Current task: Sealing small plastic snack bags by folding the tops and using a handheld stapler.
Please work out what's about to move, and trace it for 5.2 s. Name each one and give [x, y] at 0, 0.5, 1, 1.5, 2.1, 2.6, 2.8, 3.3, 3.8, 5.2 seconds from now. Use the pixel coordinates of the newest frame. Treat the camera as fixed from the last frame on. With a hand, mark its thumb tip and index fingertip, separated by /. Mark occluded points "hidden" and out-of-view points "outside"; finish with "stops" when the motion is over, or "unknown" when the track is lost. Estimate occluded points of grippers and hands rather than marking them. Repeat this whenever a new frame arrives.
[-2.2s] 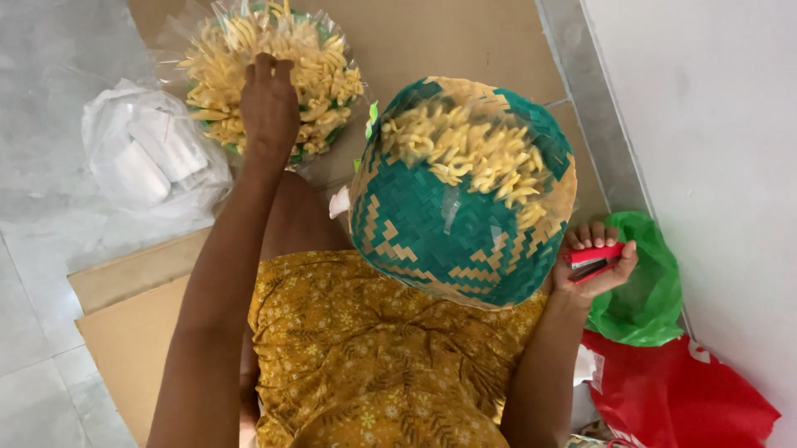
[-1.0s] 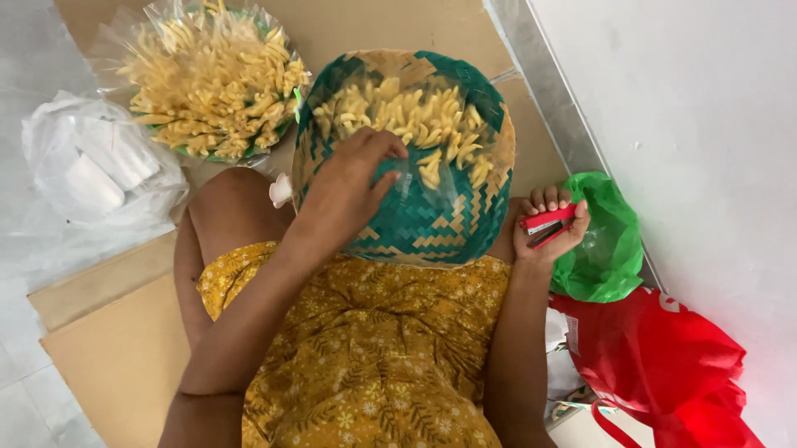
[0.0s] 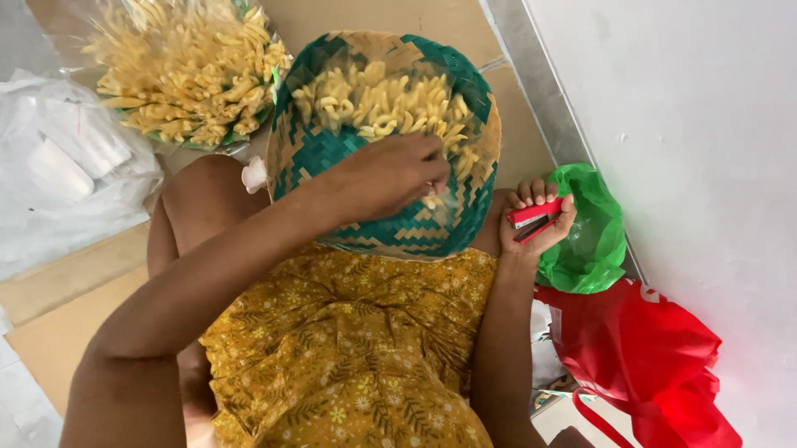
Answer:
red stapler: [534, 219] [528, 229] [459, 233] [455, 233] [460, 236] [588, 217] [571, 225] [590, 184] [490, 277] [453, 309]
small clear snack bag: [433, 195] [397, 211] [383, 223] [384, 234] [391, 242] [371, 238] [372, 237] [369, 242] [360, 247] [365, 269]
left hand: [429, 183]/[433, 182] [379, 194]/[386, 190] [362, 208]/[369, 204] [356, 215]/[383, 207] [375, 229]/[394, 214] [371, 231]/[380, 210] [371, 228]/[383, 209] [370, 232]/[376, 212] [387, 260]/[331, 220] [406, 289]/[399, 236]
right hand: [574, 199]/[554, 202] [565, 192]/[546, 199] [410, 211]/[421, 217] [417, 209]/[423, 216] [421, 213]/[426, 221] [631, 214]/[609, 216] [596, 225]/[581, 208] [630, 200]/[586, 168] [454, 300]/[516, 249] [416, 325]/[452, 289]

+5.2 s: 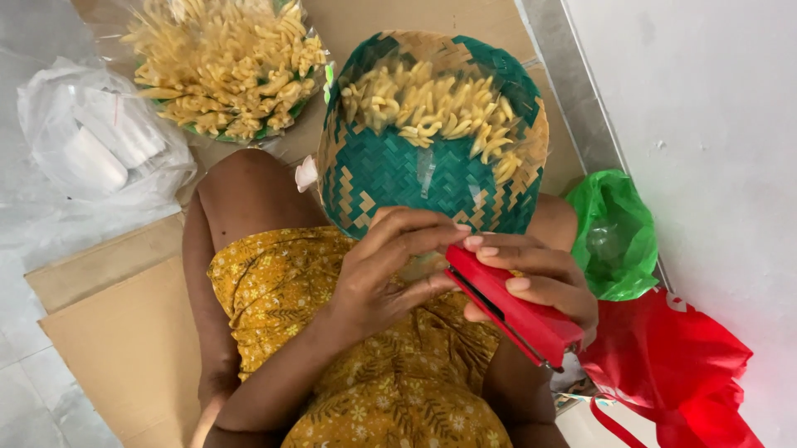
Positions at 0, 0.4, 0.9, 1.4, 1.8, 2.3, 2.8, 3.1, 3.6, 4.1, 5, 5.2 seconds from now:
red stapler: [513, 306] [504, 315] [511, 295] [607, 250] [618, 245] [454, 256] [392, 239] [420, 247] [443, 248] [471, 234] [587, 163] [596, 172]
small clear snack bag: [426, 264] [428, 263] [430, 261] hidden hidden hidden hidden hidden hidden [383, 214] stops
green staple box: hidden hidden hidden hidden [317, 146] [317, 146] [317, 146] [317, 146] [317, 146] [317, 146] [335, 118] [337, 114]
left hand: [461, 285]/[459, 232] [460, 283]/[461, 249] [458, 269]/[461, 226] [396, 211]/[393, 200] [408, 232]/[413, 225] [397, 278]/[399, 251] [392, 250]/[384, 224] [375, 247]/[377, 228] [329, 256]/[336, 236] [284, 263]/[274, 212] [363, 136]/[366, 125] [344, 134]/[336, 91]
right hand: [470, 320]/[517, 286] [454, 319]/[502, 296] [479, 301]/[508, 271] [582, 294]/[640, 220] [592, 296]/[648, 212] [436, 281]/[495, 251] [416, 253]/[435, 225] [472, 264]/[479, 227] [526, 264]/[534, 224] [518, 246]/[510, 207] [623, 195]/[639, 147] [631, 203]/[639, 156]

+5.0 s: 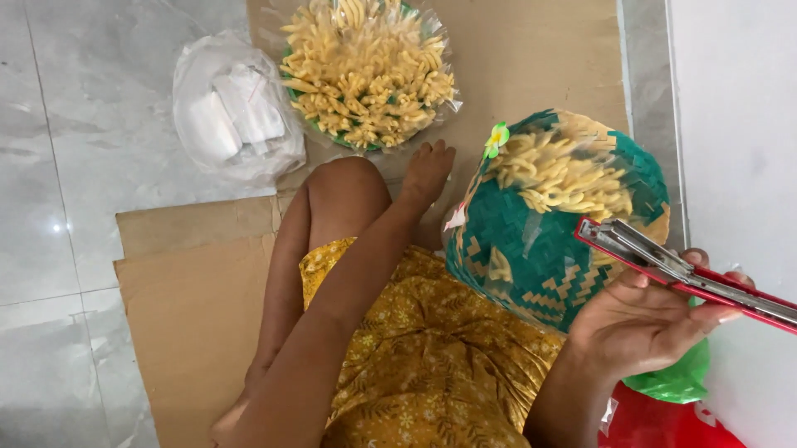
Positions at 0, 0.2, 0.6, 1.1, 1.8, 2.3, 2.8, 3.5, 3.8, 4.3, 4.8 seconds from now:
red stapler: [685, 274] [693, 285] [619, 292] [554, 342] [549, 341] [572, 326] [553, 321] [569, 312] [569, 308] [554, 309] [549, 306]
green staple box: [432, 149] [431, 145] [427, 185] [545, 275] [547, 282] [560, 272] [549, 269] [554, 263] [554, 259] [544, 259] [538, 255]
left hand: [438, 167]/[444, 158] [430, 164]/[438, 124] [440, 203]/[443, 147] [544, 305]/[571, 273] [514, 284]/[515, 271] [518, 283]/[521, 262] [516, 279]/[518, 265] [532, 292]/[534, 284] [530, 280]/[532, 276] [522, 277]/[511, 259] [508, 265]/[507, 261]
right hand: [720, 318]/[745, 277] [724, 327]/[744, 284] [667, 314]/[656, 269] [574, 363]/[553, 307] [554, 356]/[550, 309] [594, 342]/[583, 293] [572, 337]/[565, 274] [616, 315]/[587, 254] [617, 311]/[590, 252] [594, 320]/[578, 251] [583, 314]/[571, 249]

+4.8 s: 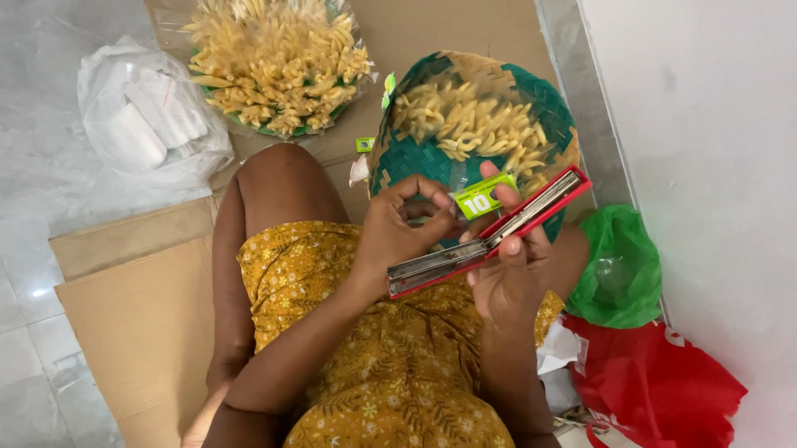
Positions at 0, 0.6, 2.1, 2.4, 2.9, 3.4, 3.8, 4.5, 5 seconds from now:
red stapler: [491, 236] [487, 230] [518, 225] [522, 229] [528, 235] [557, 242] [562, 257] [571, 267] [542, 267]
green staple box: [483, 197] [463, 198] [352, 131] stops
strip of staples: hidden [393, 221] [340, 150] [318, 149] [357, 171] [467, 230] [468, 249] [482, 251] hidden
left hand: [451, 209]/[450, 205] [397, 196]/[430, 199] [353, 166]/[348, 144] [312, 155]/[312, 143] [349, 170]/[343, 157] [449, 235]/[457, 220] [459, 252]/[463, 230] [457, 264]/[468, 243] [449, 261]/[459, 235]
right hand: [518, 234]/[505, 180] [519, 215]/[486, 177] [552, 221]/[536, 178] [547, 229]/[544, 184] [540, 243]/[554, 198] [564, 248]/[578, 209] [573, 271]/[586, 226] [574, 294]/[597, 241] [548, 287]/[578, 233]

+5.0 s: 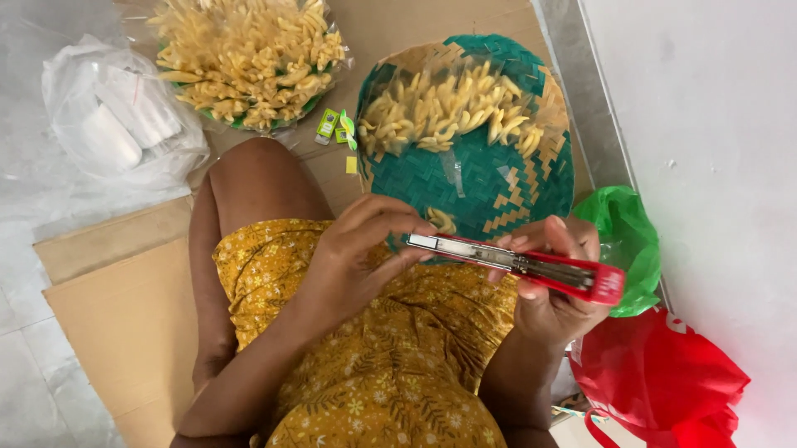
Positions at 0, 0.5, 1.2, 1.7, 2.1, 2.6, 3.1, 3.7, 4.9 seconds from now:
red stapler: [518, 261] [480, 253] [569, 245] [601, 255] [603, 262] [515, 256] [524, 247] [532, 243] [592, 264]
small clear snack bag: [440, 220] [440, 220] [440, 220] [440, 220] [412, 213] [453, 226] [464, 249] [463, 254] [503, 256]
left hand: [424, 257]/[431, 230] [438, 253]/[425, 187] [440, 288]/[436, 240] [362, 249]/[370, 218] [413, 265]/[408, 228] [458, 261]/[455, 215] [456, 272]/[431, 247] [450, 222]/[467, 237] [485, 285]/[494, 268]
right hand: [523, 284]/[554, 225] [482, 273]/[498, 238] [633, 216]/[603, 224] [671, 240]/[636, 240] [659, 240]/[632, 240] [458, 245]/[476, 213] [476, 239]/[489, 233] [492, 222]/[499, 225] [702, 320]/[629, 243]

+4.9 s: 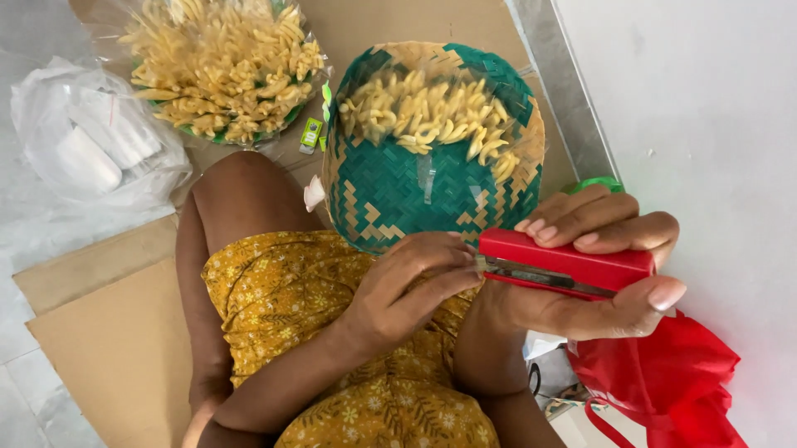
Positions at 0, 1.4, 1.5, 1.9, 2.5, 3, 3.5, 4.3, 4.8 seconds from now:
red stapler: [564, 265] [564, 253] [583, 266] [546, 267] [530, 263] [497, 277] [500, 272] [603, 278] [601, 272]
small clear snack bag: [479, 263] [460, 247] [463, 250] [473, 267] hidden hidden hidden [217, 79] hidden
left hand: [469, 290]/[476, 273] [462, 262]/[448, 229] [459, 262]/[444, 231] [467, 267]/[460, 251] [469, 278]/[471, 232] [459, 276]/[457, 239] [465, 281]/[471, 234] [244, 68]/[232, 62] [275, 80]/[275, 83]
right hand: [668, 313]/[598, 242] [655, 302]/[591, 228] [681, 341]/[618, 244] [628, 314]/[576, 251] [608, 284]/[562, 251] [535, 295]/[516, 265] [575, 285]/[546, 266] [697, 340]/[654, 267] [698, 325]/[646, 260]

